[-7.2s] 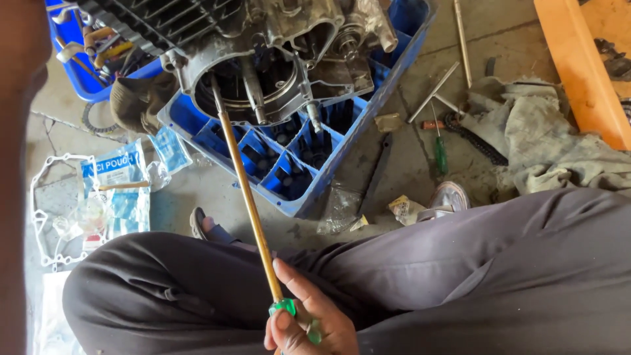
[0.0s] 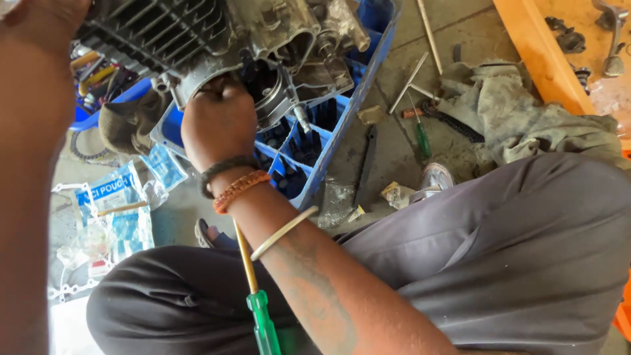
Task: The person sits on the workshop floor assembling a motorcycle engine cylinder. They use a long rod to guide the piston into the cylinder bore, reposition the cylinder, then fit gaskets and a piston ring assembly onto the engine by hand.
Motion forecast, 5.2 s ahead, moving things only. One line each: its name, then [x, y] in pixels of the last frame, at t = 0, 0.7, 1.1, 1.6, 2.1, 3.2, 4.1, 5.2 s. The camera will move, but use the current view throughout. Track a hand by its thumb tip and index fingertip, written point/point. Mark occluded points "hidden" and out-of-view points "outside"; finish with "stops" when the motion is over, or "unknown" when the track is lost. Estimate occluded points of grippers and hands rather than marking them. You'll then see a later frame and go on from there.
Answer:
long screwdriver with green handle: [244, 251] [249, 263] [232, 254] [262, 224] [267, 222] [275, 209] hidden [417, 236]
left hand: [26, 0]/outside [227, 184]/[220, 147] [218, 176]/[217, 144] [237, 154]/[224, 124] [246, 112]/[192, 86] [228, 107]/[194, 84] [189, 87]/[201, 83] [196, 84]/[195, 91]
right hand: [211, 82]/[203, 83] [210, 84]/[217, 62] [209, 142]/[220, 114] [298, 307]/[296, 261] [325, 301]/[326, 248] [333, 277]/[327, 236] unknown

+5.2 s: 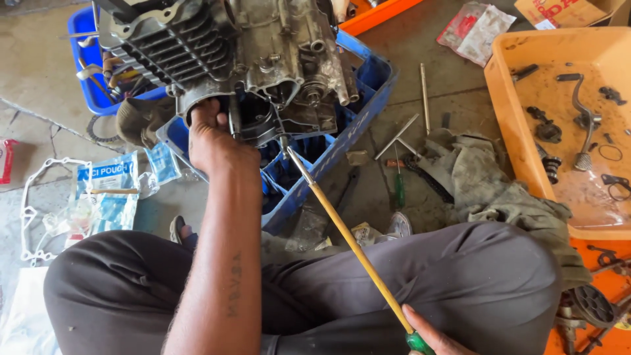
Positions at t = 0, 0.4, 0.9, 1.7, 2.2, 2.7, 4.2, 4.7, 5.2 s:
long screwdriver with green handle: [371, 271] [335, 238] [275, 192] [267, 183] [267, 185] [266, 185] [218, 220] [209, 234] [214, 237]
motorcycle engine with finned cylinder: [237, 61] [237, 61] [237, 61] [237, 61] [237, 61] [237, 61] [237, 61] [248, 71] [256, 78]
left hand: [205, 97]/[203, 102] [198, 96]/[201, 99] [198, 95]/[203, 97] [197, 99]/[201, 101] [197, 101]/[203, 100] [199, 95]/[200, 100] [73, 58]/[76, 50] unknown
right hand: [417, 350]/[404, 300] [378, 308]/[370, 263] [302, 241]/[296, 205] [293, 246]/[286, 204] [289, 246]/[284, 204] [290, 248]/[287, 206] [231, 303]/[238, 264] [219, 315]/[209, 309] [224, 322]/[207, 325]

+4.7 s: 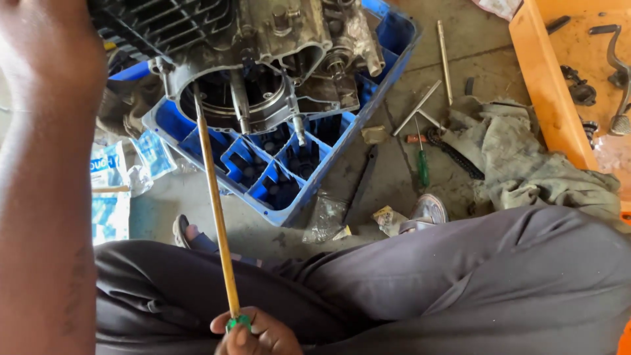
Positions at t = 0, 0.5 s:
right hand: [243, 323]/[230, 316] [247, 328]/[228, 330]

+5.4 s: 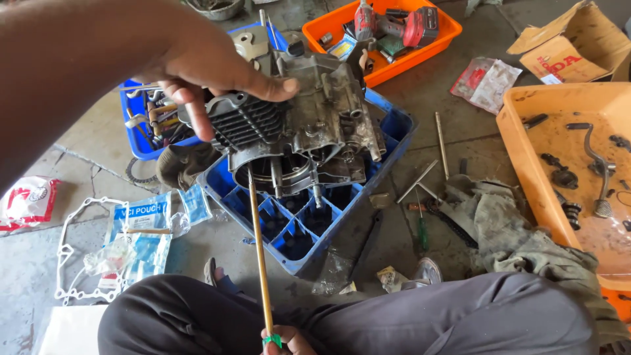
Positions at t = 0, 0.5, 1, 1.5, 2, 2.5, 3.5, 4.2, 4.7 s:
left hand: [286, 91]/[253, 92] [282, 79]/[220, 105] [291, 90]/[247, 111] [279, 90]/[232, 101] [283, 97]/[232, 100] [280, 101]/[233, 89] [280, 114]/[221, 98] [275, 121]/[230, 91] [271, 102]/[223, 94]

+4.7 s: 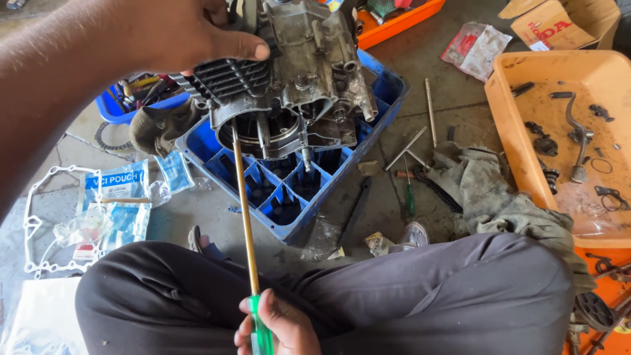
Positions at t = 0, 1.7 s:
long screwdriver with green handle: [248, 240] [263, 246]
left hand: [259, 54]/[206, 45] [243, 74]/[217, 51]
right hand: [264, 296]/[251, 307] [271, 301]/[264, 320]

